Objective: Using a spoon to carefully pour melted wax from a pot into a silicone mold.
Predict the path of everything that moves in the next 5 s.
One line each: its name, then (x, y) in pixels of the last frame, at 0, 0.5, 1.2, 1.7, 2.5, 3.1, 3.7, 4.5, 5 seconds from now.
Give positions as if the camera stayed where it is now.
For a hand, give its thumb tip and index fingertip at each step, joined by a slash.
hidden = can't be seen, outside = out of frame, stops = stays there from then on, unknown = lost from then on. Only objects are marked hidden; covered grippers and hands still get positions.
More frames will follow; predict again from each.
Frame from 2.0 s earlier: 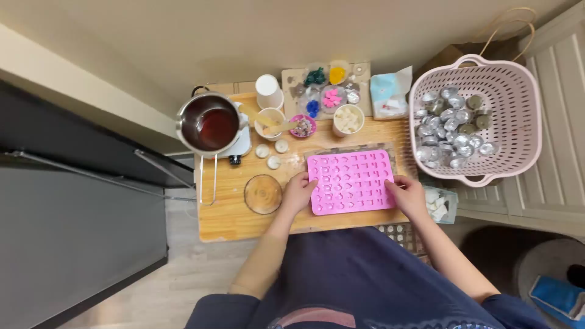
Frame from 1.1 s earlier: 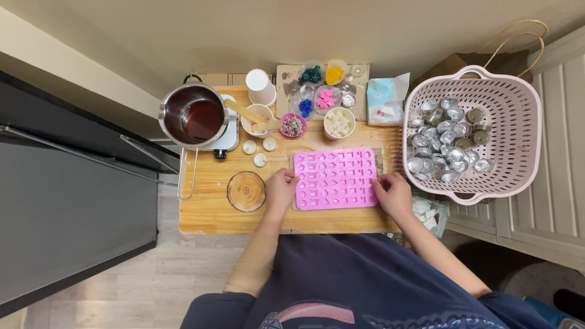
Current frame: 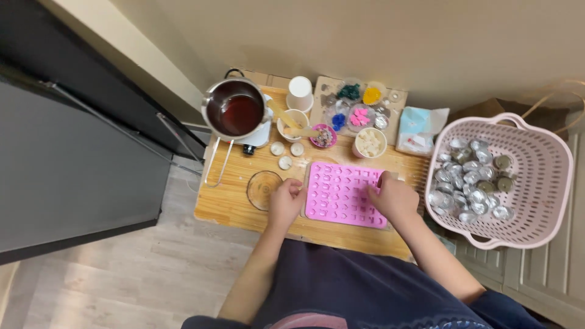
steel melting pot with wire handle: (235, 109) (235, 109) (235, 109) (235, 109) (315, 99) (315, 97) stops
small spoon: hidden hidden (391, 108) (325, 114) (322, 97) (326, 95) (335, 97) (324, 109) (326, 113)
left hand: (306, 189)/(300, 186) (323, 178)/(321, 173) (307, 157)/(306, 154) (311, 156)/(312, 158) (313, 156)/(314, 158) (314, 157)/(314, 160) (291, 141)/(310, 158) (326, 148)/(321, 154) (324, 146)/(317, 150)
right hand: (366, 188)/(383, 187) (356, 123)/(366, 125) (406, 113)/(409, 112) (336, 116)/(340, 114) (330, 103)/(335, 105) (340, 99)/(346, 102) (348, 100)/(353, 104) (335, 111)/(342, 112) (339, 114)/(347, 117)

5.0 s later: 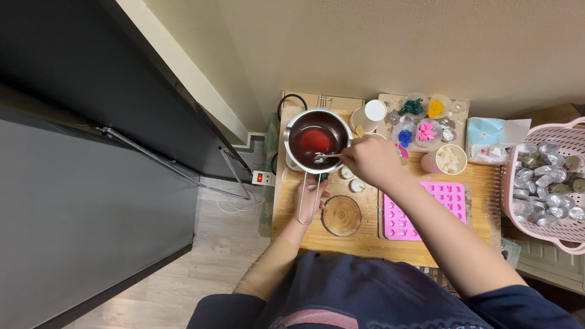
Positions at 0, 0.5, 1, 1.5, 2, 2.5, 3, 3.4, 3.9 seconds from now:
steel melting pot with wire handle: (317, 141) (317, 141) (317, 141) (317, 141) (317, 141) (317, 141) (321, 144) (343, 161) (363, 209)
small spoon: (330, 155) (338, 145) (323, 136) (315, 144) (322, 151) (334, 148) (334, 144) (362, 161) (377, 203)
left hand: (327, 180)/(320, 182) (324, 180)/(321, 182) (315, 175)/(322, 177) (316, 177)/(324, 181) (323, 177)/(321, 179) (298, 179)/(312, 187) (321, 183)/(325, 194) (341, 199)/(340, 214) (355, 243)/(351, 259)
right hand: (344, 156)/(352, 158) (352, 145)/(359, 148) (337, 139)/(342, 141) (329, 146)/(336, 147) (335, 151)/(337, 151) (346, 149)/(350, 149) (351, 149)/(356, 148) (383, 166)/(387, 166) (400, 210)/(404, 208)

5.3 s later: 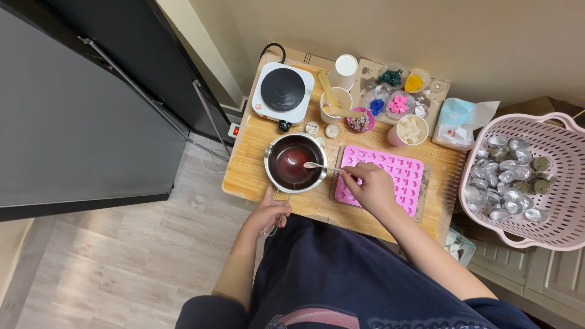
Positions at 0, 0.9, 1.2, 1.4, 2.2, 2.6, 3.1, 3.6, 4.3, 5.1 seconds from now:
steel melting pot with wire handle: (296, 163) (293, 160) (294, 160) (297, 161) (299, 158) (303, 158) (306, 160) (315, 163) (316, 159) (318, 158)
small spoon: (324, 167) (324, 163) (326, 163) (327, 163) (332, 161) (332, 159) (313, 163) (335, 160) (340, 164) (338, 167)
left hand: (289, 209)/(269, 180) (288, 209)/(276, 185) (289, 209)/(277, 183) (287, 210)/(276, 185) (291, 210)/(279, 184) (290, 208)/(283, 184) (303, 199)/(303, 210) (310, 205)/(303, 216) (319, 203)/(314, 219) (321, 203)/(316, 219)
right hand: (342, 174)/(344, 172) (343, 169)/(347, 167) (344, 168)/(348, 166) (346, 168)/(348, 167) (350, 168)/(353, 166) (348, 166)/(352, 165) (325, 168)/(329, 167) (352, 166)/(356, 166) (361, 165)/(364, 170) (360, 167)/(362, 173)

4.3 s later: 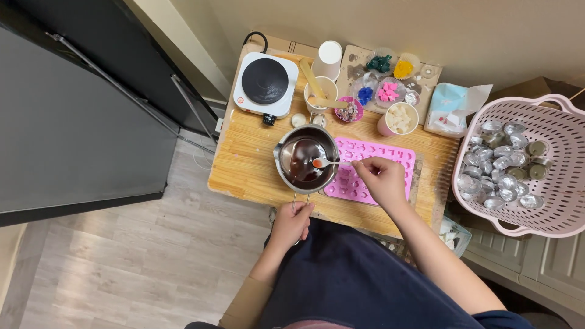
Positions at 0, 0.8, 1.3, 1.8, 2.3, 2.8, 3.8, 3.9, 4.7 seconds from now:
steel melting pot with wire handle: (307, 159) (308, 158) (309, 157) (304, 153) (292, 151) (292, 152) (292, 153) (293, 153) (301, 157)
small spoon: (334, 163) (332, 166) (334, 166) (346, 166) (355, 181) (350, 185) (345, 188) (350, 184) (329, 167)
left hand: (312, 204)/(307, 220) (314, 204)/(309, 221) (315, 203)/(310, 219) (310, 199)/(307, 213) (302, 196)/(301, 210) (301, 196)/(302, 209) (303, 196)/(300, 212) (303, 197)/(300, 213) (307, 202)/(306, 217)
right hand: (355, 164)/(359, 169) (354, 166)/(357, 171) (359, 165)/(360, 171) (373, 167)/(373, 174) (379, 183)/(377, 188) (371, 186)/(374, 190) (363, 197)/(366, 196) (366, 193)/(369, 192) (347, 172)/(350, 173)

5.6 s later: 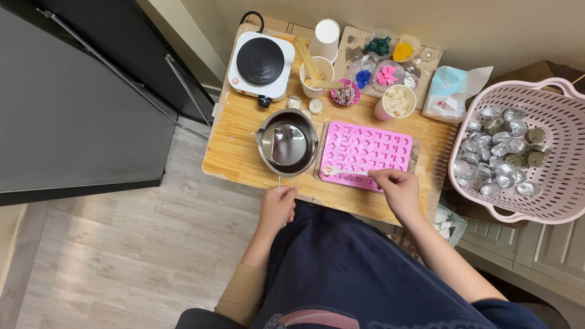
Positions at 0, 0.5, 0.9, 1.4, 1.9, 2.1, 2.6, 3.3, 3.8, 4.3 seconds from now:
small spoon: (346, 172) (346, 177) (344, 177) (340, 178) (341, 179) (347, 168) (326, 155) (329, 157) (349, 175) (343, 178)
right hand: (372, 173)/(372, 180) (366, 178)/(368, 185) (363, 181)/(365, 182) (357, 188)/(359, 187) (359, 189)/(362, 189) (369, 178)/(371, 180) (345, 162)/(347, 162) (358, 160)/(355, 163) (374, 178)/(372, 181) (366, 181)/(366, 186)

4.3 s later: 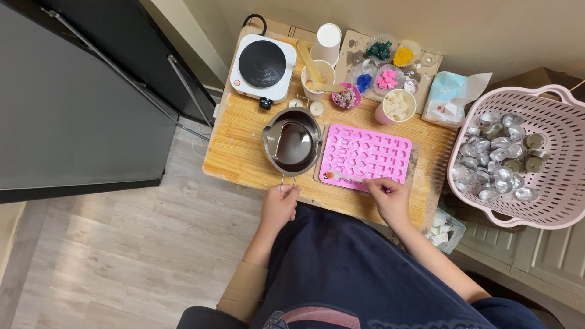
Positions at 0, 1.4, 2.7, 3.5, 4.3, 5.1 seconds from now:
small spoon: (346, 178) (344, 177) (340, 181) (337, 155) (332, 154) (349, 175)
right hand: (368, 181)/(368, 186) (364, 184)/(366, 184) (359, 193)/(360, 189) (362, 165)/(364, 166) (355, 159)/(355, 162) (372, 181)/(371, 184)

